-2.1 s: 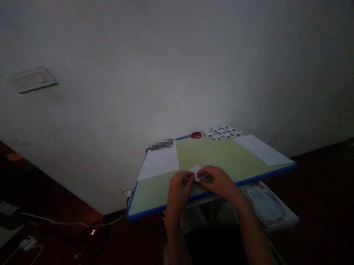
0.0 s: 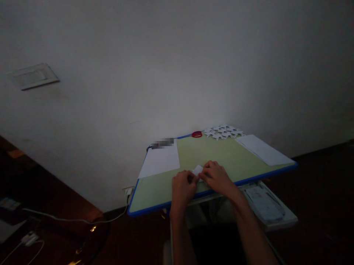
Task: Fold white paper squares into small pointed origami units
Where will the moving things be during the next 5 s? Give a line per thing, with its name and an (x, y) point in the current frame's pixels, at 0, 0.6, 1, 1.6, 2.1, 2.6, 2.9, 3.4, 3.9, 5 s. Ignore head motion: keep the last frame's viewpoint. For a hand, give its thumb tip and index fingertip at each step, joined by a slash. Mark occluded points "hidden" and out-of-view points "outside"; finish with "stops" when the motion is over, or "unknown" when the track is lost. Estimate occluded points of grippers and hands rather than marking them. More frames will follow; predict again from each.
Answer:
white folded origami paper: (197, 171) (195, 166) (193, 160) (195, 158) (193, 158) (194, 157) (194, 158) (193, 157) stops
left hand: (197, 177)/(197, 182) (193, 170)/(191, 169) (197, 171)/(194, 163) (197, 169)/(193, 162) (194, 167)/(191, 163) (195, 167)/(192, 163) (195, 167)/(192, 163) (195, 165)/(191, 162) (189, 165)/(185, 162) (190, 166)/(186, 162)
right hand: (200, 175)/(202, 178) (199, 169)/(198, 169) (200, 168)/(197, 167) (198, 166)/(199, 166) (196, 166)/(200, 166) (198, 166)/(199, 168) (198, 166)/(199, 169) (196, 165)/(206, 159) (199, 166)/(199, 168) (198, 169)/(198, 170)

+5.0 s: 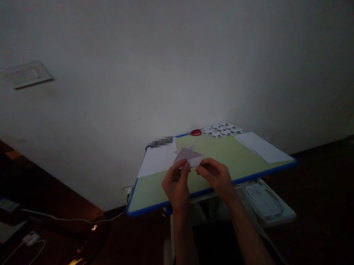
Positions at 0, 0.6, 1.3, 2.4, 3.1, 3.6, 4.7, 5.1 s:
white folded origami paper: (189, 156) (196, 157) (196, 161) (196, 159) stops
left hand: (188, 165)/(184, 161) (193, 166)/(186, 161) (195, 167)/(195, 172) (196, 166)/(195, 167) (192, 162)/(191, 170) (188, 164)/(188, 175) (198, 166)/(197, 178) (197, 166)/(196, 178)
right hand: (197, 168)/(197, 169) (198, 162)/(199, 167) (196, 164)/(198, 166) (196, 161)/(195, 162) (196, 161)/(196, 160) (194, 163)/(194, 163) (195, 160)/(195, 161) (195, 160)/(195, 160)

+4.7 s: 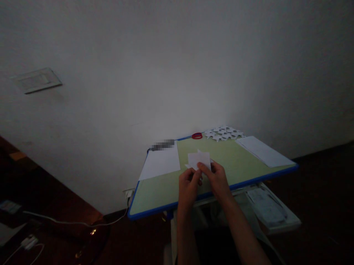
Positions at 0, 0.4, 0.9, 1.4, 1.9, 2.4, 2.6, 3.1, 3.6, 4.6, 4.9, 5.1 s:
left hand: (201, 169)/(200, 181) (199, 169)/(198, 181) (196, 166)/(198, 176) (194, 168)/(196, 179) (192, 166)/(193, 178) (191, 166)/(193, 179) (191, 167)/(194, 181) (194, 167)/(195, 179) (199, 169)/(199, 171) (192, 165)/(194, 178) (199, 167)/(199, 172) (191, 164)/(194, 178)

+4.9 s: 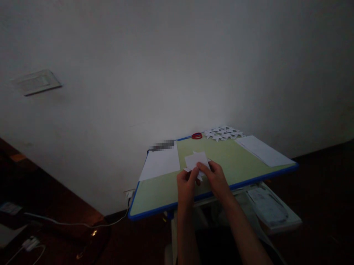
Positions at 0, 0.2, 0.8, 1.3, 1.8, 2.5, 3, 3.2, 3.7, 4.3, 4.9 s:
left hand: (198, 167)/(199, 172) (191, 164)/(194, 178) (194, 164)/(197, 176) (191, 164)/(194, 178) (191, 164)/(194, 178) (191, 164)/(194, 178) (196, 165)/(199, 172) (196, 165)/(198, 172) (196, 166)/(198, 173) (195, 168)/(197, 177) (195, 168)/(196, 175)

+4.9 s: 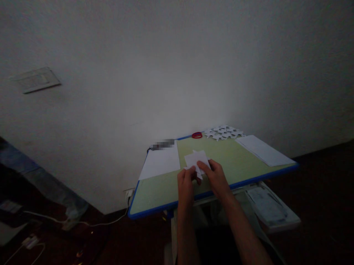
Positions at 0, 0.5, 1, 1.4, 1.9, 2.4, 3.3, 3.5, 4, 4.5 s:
left hand: (194, 167)/(195, 174) (189, 165)/(195, 176) (201, 169)/(200, 173) (195, 167)/(198, 178) (190, 164)/(196, 175) stops
right hand: (198, 162)/(196, 163) (197, 163)/(196, 164) (198, 163)/(197, 164) (198, 163)/(199, 166) (194, 166)/(195, 162) (195, 169)/(196, 166) (198, 170)/(196, 167) stops

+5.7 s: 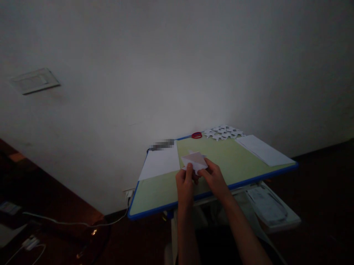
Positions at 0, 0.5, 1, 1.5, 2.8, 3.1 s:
white folded origami paper: (195, 161) (194, 162) (188, 158) (188, 159) (191, 155) (192, 156)
left hand: (191, 164)/(195, 176) (191, 164)/(195, 177) (185, 163)/(191, 175) (187, 163)/(187, 170) (188, 164)/(189, 168) (188, 165)/(189, 168)
right hand: (199, 171)/(196, 167) (198, 171)/(196, 166) (194, 167)/(197, 161) (195, 167)/(198, 171) (199, 160)/(200, 163) (200, 161)/(200, 163)

